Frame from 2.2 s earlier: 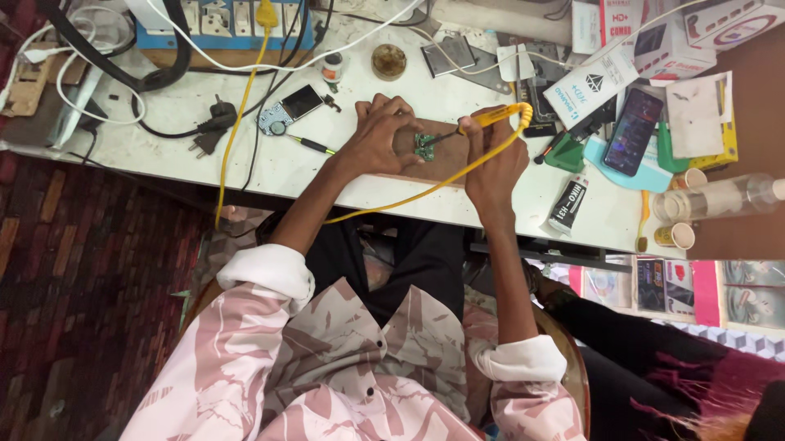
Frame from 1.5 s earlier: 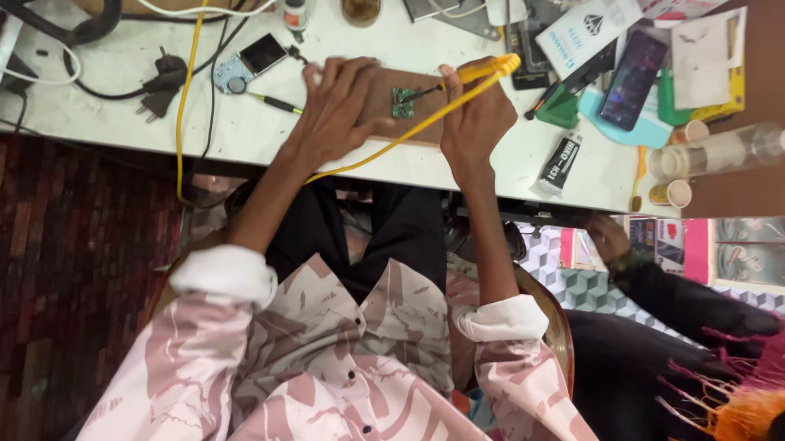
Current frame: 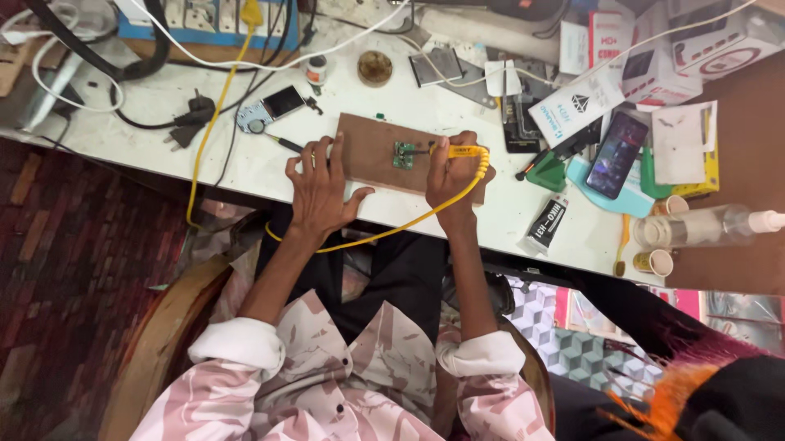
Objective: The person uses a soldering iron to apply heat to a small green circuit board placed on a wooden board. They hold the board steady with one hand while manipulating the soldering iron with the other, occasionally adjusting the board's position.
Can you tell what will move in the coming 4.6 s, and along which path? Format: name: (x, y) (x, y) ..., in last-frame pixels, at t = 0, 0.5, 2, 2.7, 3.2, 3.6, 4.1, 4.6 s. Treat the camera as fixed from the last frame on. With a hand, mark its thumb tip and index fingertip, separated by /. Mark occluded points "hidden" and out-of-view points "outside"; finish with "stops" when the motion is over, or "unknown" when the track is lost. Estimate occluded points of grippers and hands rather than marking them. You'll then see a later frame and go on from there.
yellow soldering iron: (457, 151) (457, 158) (455, 151) (459, 155) (457, 141) (444, 133) (469, 146) (495, 186)
left hand: (374, 188)/(338, 136) (367, 183)/(331, 134) (348, 181)/(328, 151) (386, 189)/(388, 134) (385, 183)/(397, 150) (385, 183)/(402, 147) (395, 181)/(401, 118) (389, 181)/(402, 118)
right hand: (444, 137)/(445, 150) (440, 149)/(444, 158) (442, 149)/(446, 141) (443, 143)/(447, 153) (429, 139)/(440, 143) (423, 139)/(433, 143) (453, 141)/(452, 147) (512, 182)/(486, 180)

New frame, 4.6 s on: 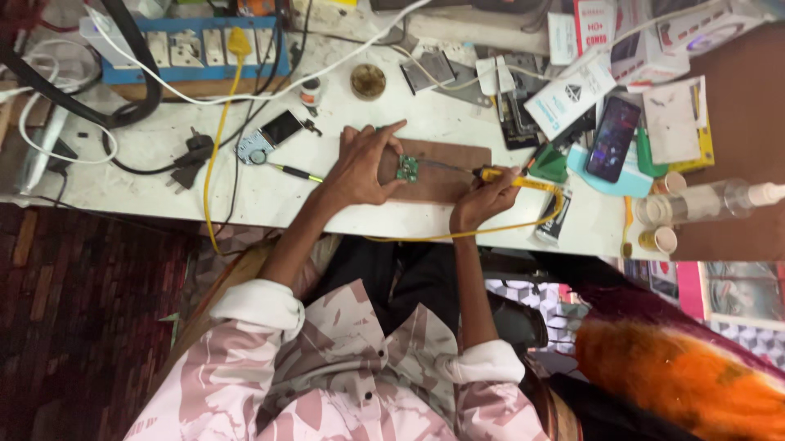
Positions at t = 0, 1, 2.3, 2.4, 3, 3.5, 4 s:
yellow soldering iron: (503, 178) (493, 186) (492, 184) (492, 183) (486, 175) (457, 146) (471, 151)
small green circuit board: (407, 168) (413, 165) (410, 164) (411, 164) (410, 163) (398, 166) (393, 160)
left hand: (398, 186)/(405, 123) (401, 189)/(416, 120) (394, 183)/(415, 152) (394, 182)/(414, 151) (393, 182)/(417, 153) (390, 192)/(416, 139) (394, 186)/(412, 132)
right hand: (520, 173)/(493, 173) (510, 183)/(484, 180) (503, 176)/(482, 178) (502, 176)/(481, 179) (480, 163)/(473, 166) (443, 132)/(444, 149) (457, 134)/(454, 151)

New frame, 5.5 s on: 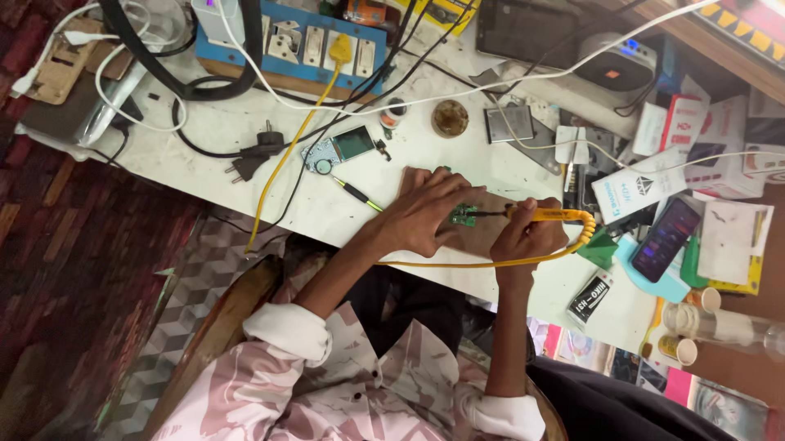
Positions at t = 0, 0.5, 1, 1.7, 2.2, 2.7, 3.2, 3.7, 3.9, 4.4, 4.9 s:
yellow soldering iron: (540, 214) (546, 219) (525, 205) (528, 239) (529, 251) (529, 242) (535, 238) (539, 242) (560, 233) (556, 252) (558, 259)
small green circuit board: (464, 216) (470, 223) (465, 219) (466, 216) (463, 210) (459, 213) (466, 210) (485, 214) stops
green and black screwdriver: (356, 192) (356, 192) (356, 192) (356, 192) (356, 192) (356, 192) (356, 192) (356, 192) (356, 192) (386, 202) (387, 166)
left hand: (455, 238)/(483, 189) (458, 239)/(482, 192) (461, 237)/(465, 193) (451, 235)/(469, 189) (448, 227)/(468, 194) (447, 229)/(468, 200) (455, 235)/(473, 196) (423, 209)/(414, 206) (385, 222)/(391, 205) (376, 202)/(386, 200) (389, 171)/(394, 164)
right hand: (529, 196)/(520, 211) (522, 212)/(524, 215) (498, 204)/(510, 201) (497, 229)/(519, 230) (507, 235)/(520, 237) (506, 227)/(518, 232) (509, 225)/(517, 231) (528, 224)/(534, 216) (548, 213)/(550, 227) (551, 231)/(545, 245) (573, 248)/(551, 251)

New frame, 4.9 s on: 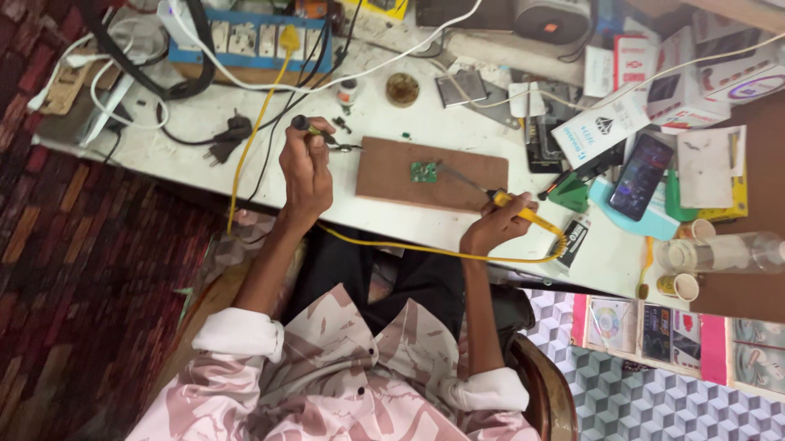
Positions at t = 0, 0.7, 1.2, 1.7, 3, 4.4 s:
yellow soldering iron: (518, 208) (519, 215) (519, 212) (516, 215) (498, 210) (502, 221)
green and black screwdriver: (316, 132) (248, 114) (275, 104) (335, 160) (354, 174) (340, 177)
small round phone speaker: hidden hidden (343, 109) (336, 133) (359, 142) (335, 154)
left hand: (319, 137)/(325, 130) (252, 113)/(257, 107) (266, 111)/(273, 111) (313, 177)/(345, 167) (354, 190)/(351, 158) (333, 138)/(341, 126)
right hand: (530, 195)/(511, 201) (534, 204)/(515, 210) (530, 205)/(513, 208) (520, 204)/(512, 202) (501, 192)/(494, 207) (505, 202)/(499, 215)

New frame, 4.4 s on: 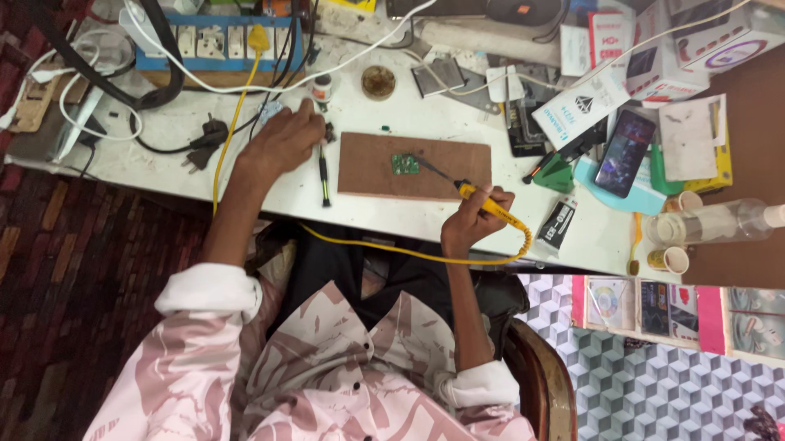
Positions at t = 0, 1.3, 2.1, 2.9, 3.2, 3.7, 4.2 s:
yellow soldering iron: (486, 203) (490, 207) (494, 208) (498, 201) (497, 196) (489, 185) (481, 193)
green and black screwdriver: (324, 174) hidden (344, 225) (380, 394) (369, 216) (370, 103) (364, 103)
left hand: (313, 136)/(320, 122) (310, 121)/(309, 103) (311, 181)/(311, 186) (374, 404)/(379, 399) (364, 229)/(375, 237) (379, 114)/(381, 95) (372, 108)/(375, 104)
right hand: (487, 184)/(483, 197) (496, 190)/(490, 204) (501, 192)/(494, 205) (506, 184)/(492, 193) (507, 181)/(494, 191) (498, 169)/(482, 175) (492, 181)/(477, 189)

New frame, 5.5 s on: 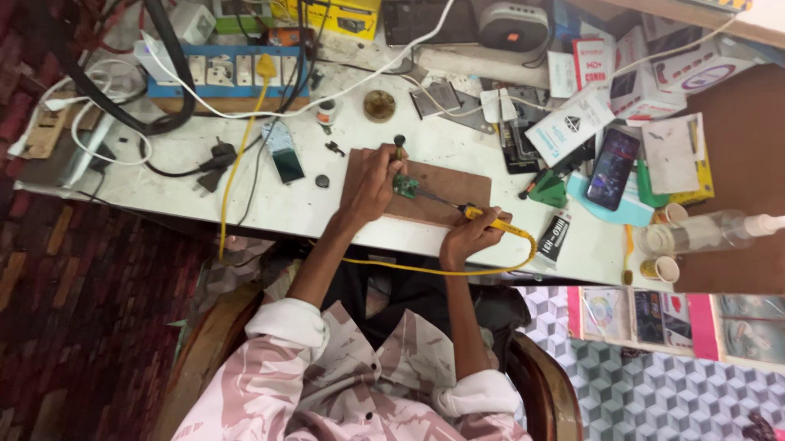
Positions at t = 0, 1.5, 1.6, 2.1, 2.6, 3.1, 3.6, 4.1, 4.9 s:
yellow soldering iron: (488, 219) (485, 220) (484, 221) (486, 219) (485, 217) (483, 218) (476, 200) (454, 165) (454, 176)
left hand: (400, 161)/(405, 160) (397, 164)/(401, 158) (398, 164)/(401, 160) (398, 170)/(403, 167) (394, 172)/(404, 165) (398, 167)/(401, 165) (389, 175)/(403, 163) (388, 169)/(392, 164) (383, 177)/(396, 167)
right hand: (498, 209)/(483, 214) (499, 210)/(484, 215) (498, 209)/(482, 215) (499, 208)/(483, 213) (497, 208)/(482, 210) (493, 206)/(478, 212) (479, 184)/(472, 202) (438, 156)/(445, 167) (441, 159)/(446, 179)

